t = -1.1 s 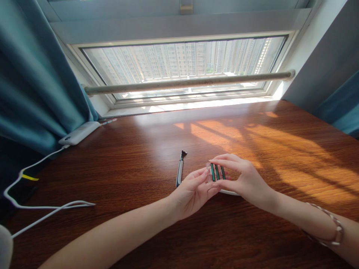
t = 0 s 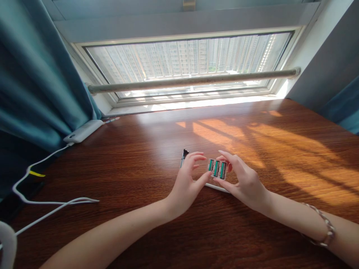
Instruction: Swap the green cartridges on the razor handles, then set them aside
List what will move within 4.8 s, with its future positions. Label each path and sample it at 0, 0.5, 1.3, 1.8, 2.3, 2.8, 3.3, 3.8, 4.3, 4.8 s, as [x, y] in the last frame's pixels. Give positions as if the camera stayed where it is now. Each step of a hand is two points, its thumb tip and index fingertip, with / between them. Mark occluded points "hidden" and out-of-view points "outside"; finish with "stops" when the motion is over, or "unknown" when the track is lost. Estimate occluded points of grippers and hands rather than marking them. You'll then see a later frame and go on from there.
white toothbrush: [219, 189] [219, 189] [219, 189] [219, 189] [219, 189] [209, 190] [224, 158] [217, 171] stops
clear tray of green cartridges: [217, 169] [213, 172] [220, 159] [227, 152] stops
green razor cartridge: [223, 170] [219, 173] [208, 164] [204, 163] [212, 174] [203, 163] [190, 161] [197, 168] stops
left hand: [211, 172]/[210, 162] [218, 177]/[220, 176] [208, 165]/[206, 168] [204, 163]/[201, 166] [213, 176]/[210, 172] [208, 175]/[207, 156] [194, 169]/[194, 153] [200, 181]/[201, 160] [200, 179]/[201, 160] [200, 177]/[199, 160]
right hand: [218, 179]/[221, 154] [218, 182]/[213, 162] [221, 166]/[222, 146] [217, 169]/[219, 148] [214, 182]/[214, 170] [213, 191]/[211, 174] [232, 169]/[226, 164] [236, 180]/[221, 167] stops

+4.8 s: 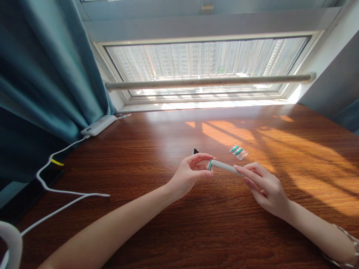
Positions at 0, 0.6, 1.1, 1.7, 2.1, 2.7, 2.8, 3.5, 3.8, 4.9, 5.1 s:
white toothbrush: [230, 168] [230, 168] [230, 166] [229, 173] [230, 166] [229, 172] [235, 169] [234, 198] [231, 211] [236, 174] [236, 172]
green razor cartridge: [210, 165] [209, 165] [209, 162] [208, 163] [199, 173] [201, 170] [203, 172] [220, 189] [227, 196] [215, 171] [214, 171]
left hand: [214, 175]/[213, 159] [213, 174]/[214, 158] [213, 172]/[210, 152] [213, 173]/[210, 161] [207, 160]/[211, 160] [204, 160]/[211, 156] [208, 166]/[212, 156] [234, 203]/[232, 182] [234, 208]/[233, 191] [219, 184]/[217, 162] [219, 183]/[217, 163]
right hand: [247, 182]/[235, 169] [247, 182]/[235, 167] [247, 180]/[236, 166] [245, 184]/[233, 171] [246, 180]/[235, 166] [245, 183]/[233, 169] [243, 181]/[235, 167] [229, 199]/[221, 195] [235, 197]/[223, 189] [245, 180]/[236, 171] [244, 179]/[236, 171]

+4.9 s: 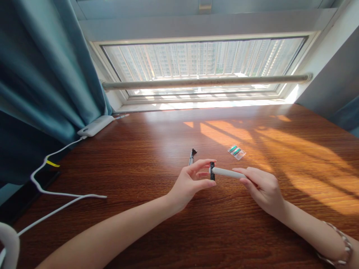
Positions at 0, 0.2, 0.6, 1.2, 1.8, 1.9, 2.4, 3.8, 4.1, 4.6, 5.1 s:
left hand: [217, 184]/[215, 163] [217, 184]/[215, 164] [217, 185]/[215, 166] [214, 181]/[211, 166] [213, 176]/[209, 163] [213, 176]/[209, 163] [216, 182]/[213, 165] [217, 184]/[212, 164] [217, 184]/[211, 165] [216, 183]/[210, 166] [218, 187]/[211, 169]

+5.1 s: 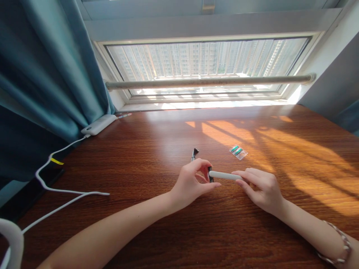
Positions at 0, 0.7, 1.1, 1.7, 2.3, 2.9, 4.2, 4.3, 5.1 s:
black and silver razor handle: [194, 155] [194, 155] [194, 155] [194, 155] [194, 164] [201, 179] [216, 182] [216, 182] [225, 170]
green razor cartridge: [210, 175] [222, 174] [228, 177] [220, 178] [222, 145] [217, 156] [227, 156] [227, 156] [231, 160]
left hand: [220, 186]/[213, 168] [227, 186]/[222, 169] [236, 188]/[229, 172] [230, 191]/[227, 185] [200, 157]/[195, 159] [212, 157]/[208, 175] [220, 164]/[219, 191] [220, 165]/[219, 191] [224, 170]/[219, 193]
right hand: [239, 181]/[233, 175] [239, 174]/[231, 171] [237, 187]/[230, 170] [224, 188]/[219, 177] [224, 146]/[221, 141] [221, 163]/[214, 153] [236, 164]/[220, 151] [236, 164]/[221, 150] [240, 171]/[222, 154]

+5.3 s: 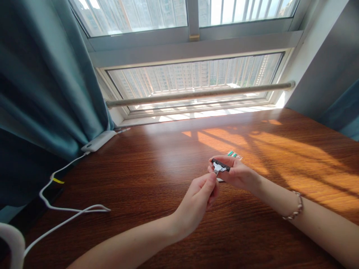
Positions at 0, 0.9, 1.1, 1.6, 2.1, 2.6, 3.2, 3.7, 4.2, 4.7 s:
black and silver razor handle: [217, 175] [216, 175] [216, 175] [215, 174] [213, 173] [213, 174] [216, 176] [210, 182] [209, 189] [210, 189]
right hand: [230, 173]/[214, 159] [228, 173]/[214, 159] [228, 173]/[214, 159] [226, 171]/[212, 159] [225, 170]/[211, 159] [225, 170]/[213, 159] [228, 176]/[214, 164] [225, 165]/[215, 155] [227, 167]/[214, 157] [226, 170]/[213, 159]

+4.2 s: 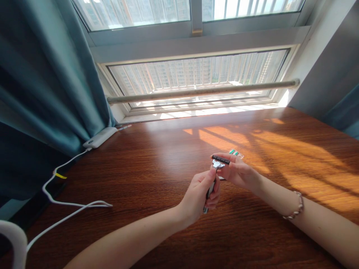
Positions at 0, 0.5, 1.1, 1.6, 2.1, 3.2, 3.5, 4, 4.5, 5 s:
black and silver razor handle: [211, 187] [213, 187] [215, 179] [216, 181] [217, 179] [213, 180] [202, 180] [193, 179] [190, 181] [191, 181]
clear tray of green cartridges: [236, 154] [236, 154] [236, 154] [236, 154] [236, 154] [236, 154] [236, 154] [236, 155] [238, 155] [243, 151]
green razor cartridge: [221, 159] [221, 161] [222, 163] [224, 164] [223, 166] [223, 163] [205, 149] [198, 154] [195, 158] [197, 159]
left hand: [214, 169]/[215, 190] [218, 172]/[215, 193] [220, 173]/[216, 193] [223, 175]/[216, 193] [218, 176]/[216, 198] [221, 178]/[218, 186] [203, 161]/[210, 170] [196, 162]/[203, 168] [194, 166]/[199, 171] [195, 167]/[200, 170]
right hand: [229, 165]/[216, 155] [228, 168]/[215, 157] [229, 171]/[215, 159] [231, 172]/[217, 158] [231, 175]/[215, 162] [230, 171]/[213, 159] [230, 148]/[222, 139] [234, 159]/[236, 147] [233, 161]/[239, 146] [240, 154]/[246, 142]

